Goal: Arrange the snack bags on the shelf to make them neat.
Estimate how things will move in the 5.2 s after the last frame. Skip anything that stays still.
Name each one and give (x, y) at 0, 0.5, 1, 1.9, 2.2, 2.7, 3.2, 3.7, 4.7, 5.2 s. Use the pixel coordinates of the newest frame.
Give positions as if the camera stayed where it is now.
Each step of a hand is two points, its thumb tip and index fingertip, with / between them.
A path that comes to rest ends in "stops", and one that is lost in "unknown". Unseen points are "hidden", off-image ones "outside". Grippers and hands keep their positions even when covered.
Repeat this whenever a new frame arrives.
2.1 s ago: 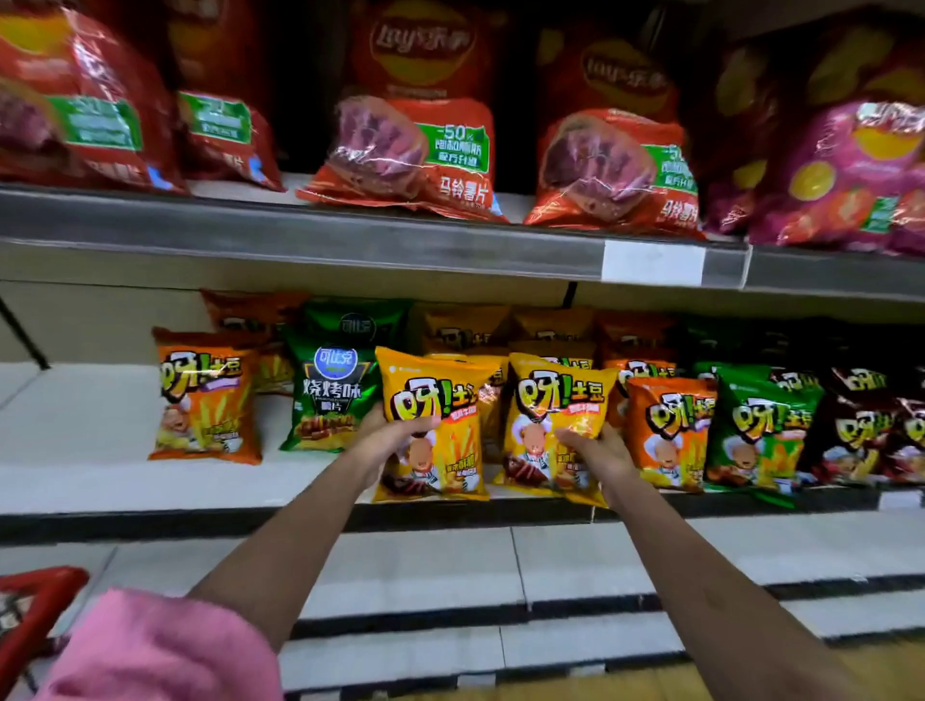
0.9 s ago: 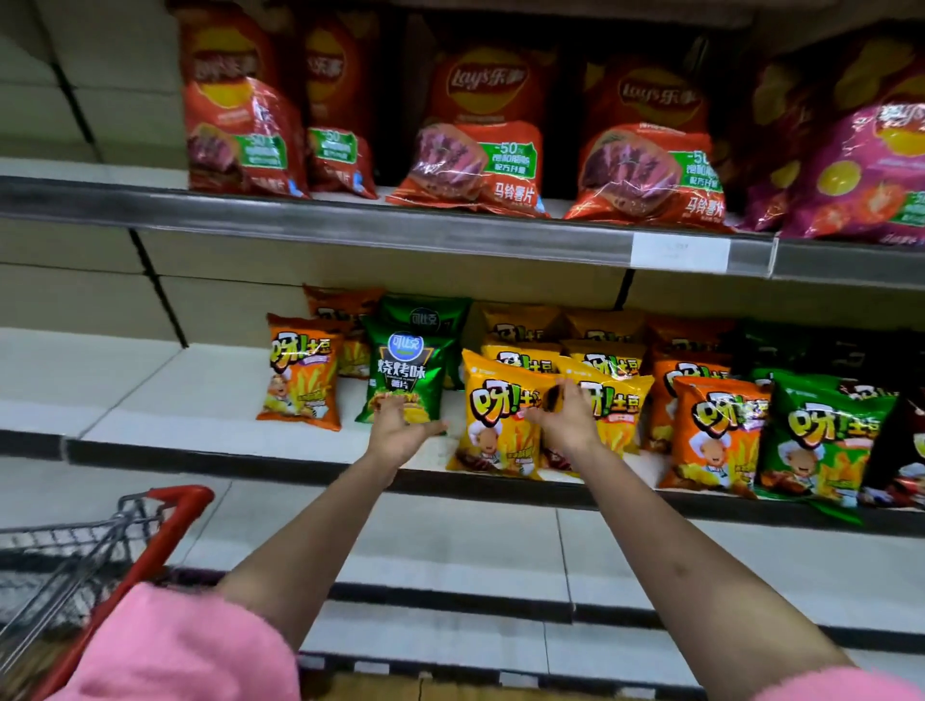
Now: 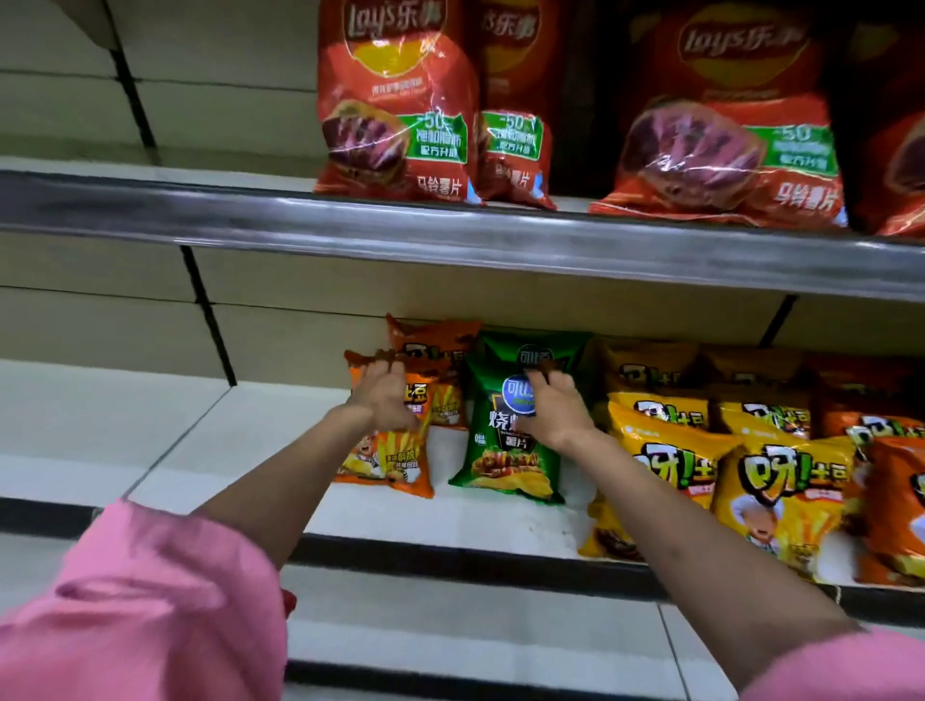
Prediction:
orange potato stick bag: (387, 426) (397, 429) (430, 419) (419, 414) stops
green Copico barbecue chip bag: (513, 431) (517, 436) (540, 427) (527, 426) (513, 420) stops
yellow potato stick bag: (659, 419) (659, 419) (659, 419) hidden hidden hidden (674, 421) (659, 409) (663, 395) (663, 395)
yellow potato stick bag: (763, 419) (763, 419) (763, 419) (763, 419) (762, 418) (759, 416) (757, 414) (760, 412) (785, 402) (785, 402)
left hand: (422, 422)/(399, 374) (424, 427)/(423, 400) (452, 423)/(447, 396) (516, 433)/(489, 373) (662, 510)/(618, 412) (768, 479)/(706, 419) (699, 418)/(650, 392) (681, 424)/(640, 398) (690, 497)/(668, 408) (695, 485)/(677, 398)
right hand: (510, 419)/(527, 366) (508, 436)/(516, 375) (534, 425)/(541, 359) (557, 429)/(558, 357) (706, 510)/(698, 417) (819, 471)/(806, 433) (763, 412)/(770, 407) (761, 430)/(766, 424) (771, 491)/(752, 411) (792, 496)/(762, 417)

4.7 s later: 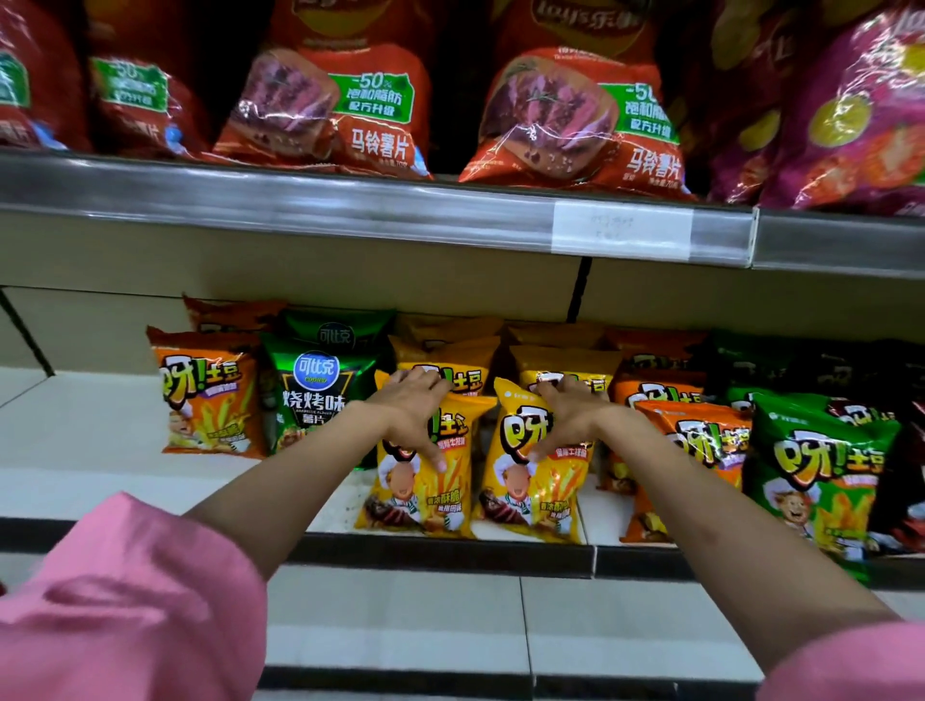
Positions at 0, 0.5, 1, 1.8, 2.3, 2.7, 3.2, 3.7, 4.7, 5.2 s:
yellow potato stick bag: (425, 460) (429, 438) (442, 439) (435, 434) stops
orange potato stick bag with chef: (658, 402) (658, 402) (658, 402) hidden hidden hidden (668, 395) (670, 388) (681, 385) (681, 385)
left hand: (448, 466)/(451, 382) (457, 454)/(452, 371) (471, 460)/(466, 376) (543, 505)/(521, 389) (723, 549)/(683, 440) (772, 437)/(723, 394) (687, 406)/(647, 393) (683, 399)/(657, 412) (747, 471)/(701, 387) (735, 468)/(697, 397)
right hand: (527, 457)/(534, 382) (547, 461)/(535, 387) (556, 463)/(552, 385) (589, 506)/(590, 394) (746, 566)/(760, 447) (817, 441)/(821, 405) (785, 401)/(780, 374) (776, 399)/(748, 355) (812, 475)/(787, 394) (812, 483)/(784, 398)

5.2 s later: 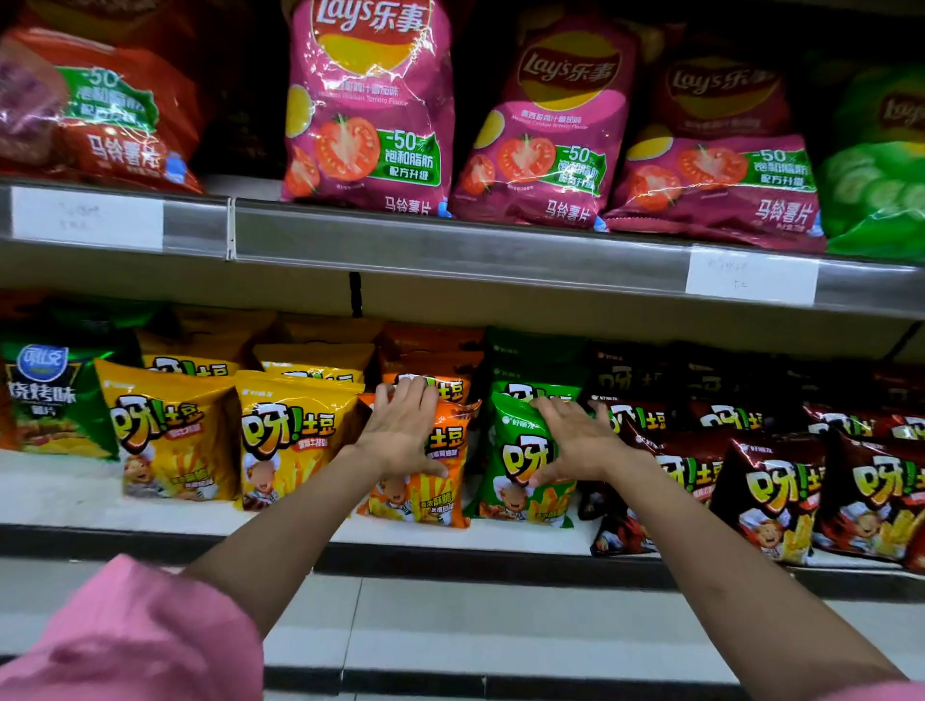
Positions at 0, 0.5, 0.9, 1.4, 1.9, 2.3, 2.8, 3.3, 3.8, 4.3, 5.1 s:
dark brown potato stick bag: (662, 494) (662, 494) (662, 494) (662, 494) (662, 494) (662, 494) (662, 494) (662, 494) (663, 492) (663, 470) (648, 468)
dark brown potato stick bag: (773, 497) (773, 497) (773, 497) (773, 497) (773, 497) (773, 497) (773, 497) (773, 497) (767, 493) (764, 477) (755, 473)
dark brown potato stick bag: hidden hidden hidden hidden hidden (662, 411) (637, 417) (647, 402) stops
dark brown potato stick bag: hidden hidden hidden hidden hidden (754, 415) (729, 416) (731, 409) stops
left hand: (454, 466)/(436, 394) (453, 464)/(435, 385) (492, 434)/(458, 376) (692, 576)/(627, 490) (761, 487)/(707, 446) (675, 400)/(643, 396) (634, 429)/(617, 410) (651, 412)/(642, 361) (714, 486)/(658, 411) (687, 489)/(657, 404) (804, 492)/(745, 401)
right hand: (524, 481)/(528, 396) (524, 488)/(526, 396) (525, 475)/(534, 386) (709, 599)/(714, 472) (803, 524)/(806, 451) (761, 402)/(754, 397) (733, 435)/(713, 417) (726, 422)/(711, 366) (756, 483)/(726, 416) (758, 493)/(742, 409) (818, 511)/(803, 410)

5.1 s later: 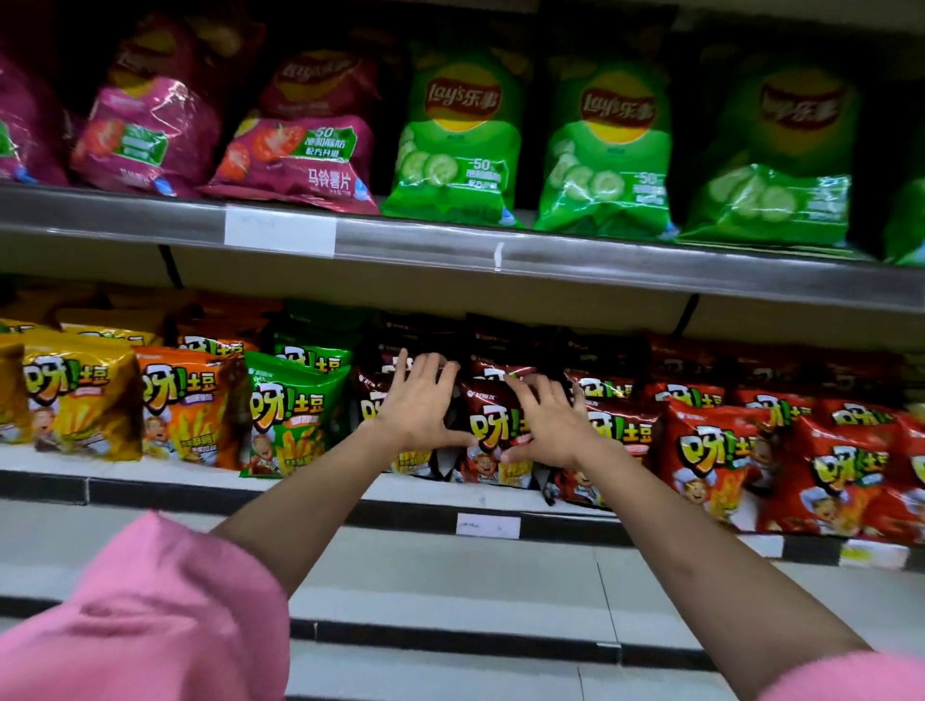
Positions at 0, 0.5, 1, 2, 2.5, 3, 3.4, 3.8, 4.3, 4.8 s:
dark brown potato stick bag: (604, 455) (604, 455) (604, 455) (604, 455) (604, 455) (600, 461) (605, 450) (603, 444) (591, 442) (591, 442)
red potato stick bag: (711, 460) (711, 460) (711, 460) (711, 460) (711, 460) (703, 463) (691, 450) (693, 448) stops
left hand: (480, 435)/(456, 358) (636, 557)/(597, 468) (696, 497)/(671, 436) (610, 398)/(588, 374) (627, 378)/(610, 347) (628, 468)/(608, 397) (629, 458)/(605, 389) (640, 452)/(609, 375) (810, 457)/(758, 392) outside
right hand: (496, 453)/(507, 367) (666, 580)/(673, 469) (742, 523)/(746, 448) (682, 411)/(669, 366) (681, 409)/(663, 372) (711, 471)/(682, 403) (697, 462)/(683, 391) (702, 455)/(694, 378) (840, 490)/(834, 409) outside

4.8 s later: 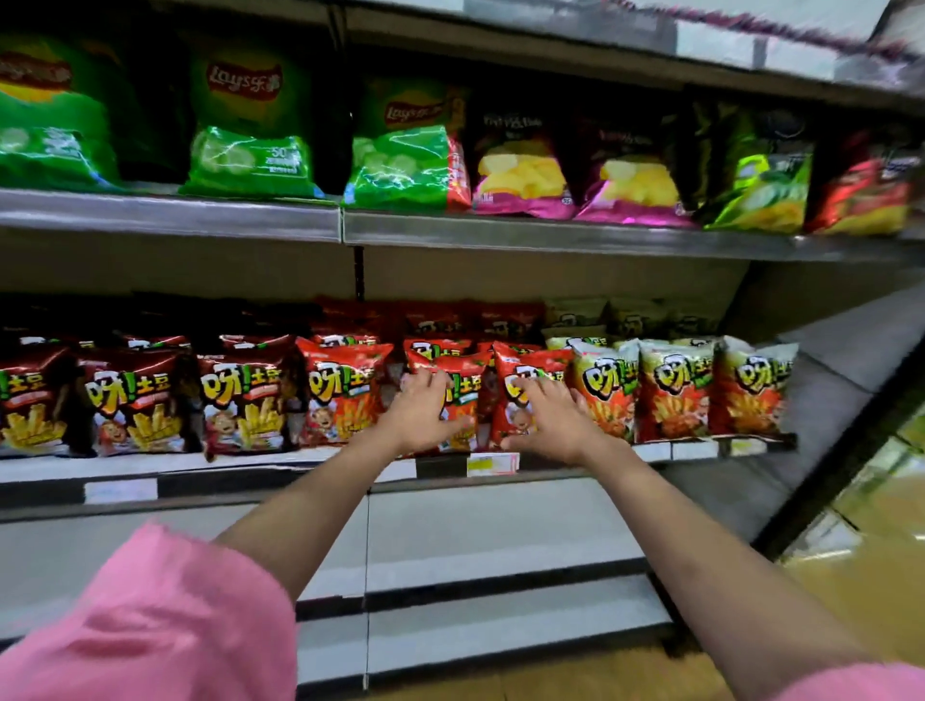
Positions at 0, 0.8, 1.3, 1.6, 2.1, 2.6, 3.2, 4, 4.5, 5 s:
red potato stick bag: (445, 400) (445, 400) (445, 400) (445, 400) (446, 403) (437, 385) (437, 388) (429, 390) stops
red potato stick bag: (528, 393) (528, 393) (528, 393) (528, 393) (525, 394) (505, 385) stops
left hand: (472, 417)/(447, 385) (457, 335)/(431, 341) (448, 364)/(431, 349) (451, 352)/(434, 312) (473, 394)/(450, 351) (444, 398)/(439, 339) (465, 394)/(446, 327) (663, 401)/(626, 364) (642, 335)/(611, 326) (600, 342)/(571, 346)
right hand: (498, 437)/(514, 374) (510, 340)/(520, 339) (507, 362)/(498, 339) (503, 353)/(496, 316) (510, 351)/(515, 349) (512, 397)/(502, 343) (514, 393)/(509, 325) (682, 416)/(683, 354) (680, 338)/(675, 323) (647, 354)/(650, 352)

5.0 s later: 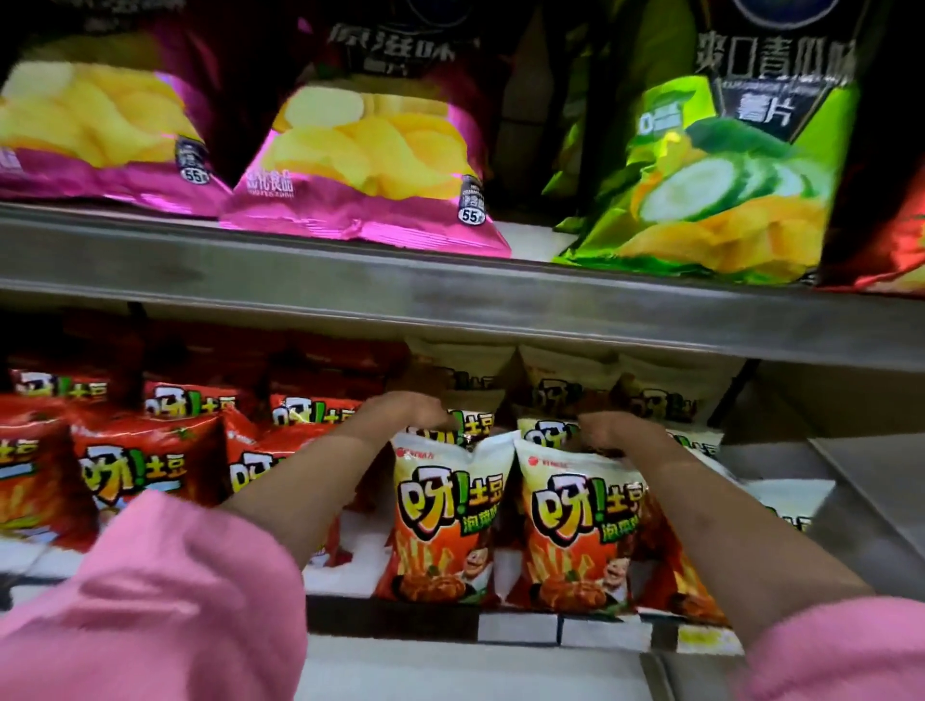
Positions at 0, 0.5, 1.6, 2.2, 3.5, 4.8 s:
white and red potato stick bag: (445, 517) (445, 517) (435, 493) (439, 503) (441, 489) (441, 489)
white and red potato stick bag: (578, 529) (578, 529) (558, 509) (559, 515) (567, 505) (567, 505)
white and red potato stick bag: (730, 546) (730, 546) (730, 546) (730, 546) (730, 546) (694, 521)
white and red potato stick bag: (672, 445) (672, 445) (672, 445) (672, 445) (666, 446) (720, 433)
left hand: (463, 424)/(435, 420) (467, 431)/(449, 431) (464, 520)/(453, 428) (514, 513)/(478, 398) (646, 425)/(637, 432) (701, 507)/(693, 432)
right hand: (558, 448)/(572, 442) (553, 440)/(547, 382) (551, 527)/(553, 439) (552, 532)/(568, 414) (687, 476)/(681, 440) (716, 534)/(704, 438)

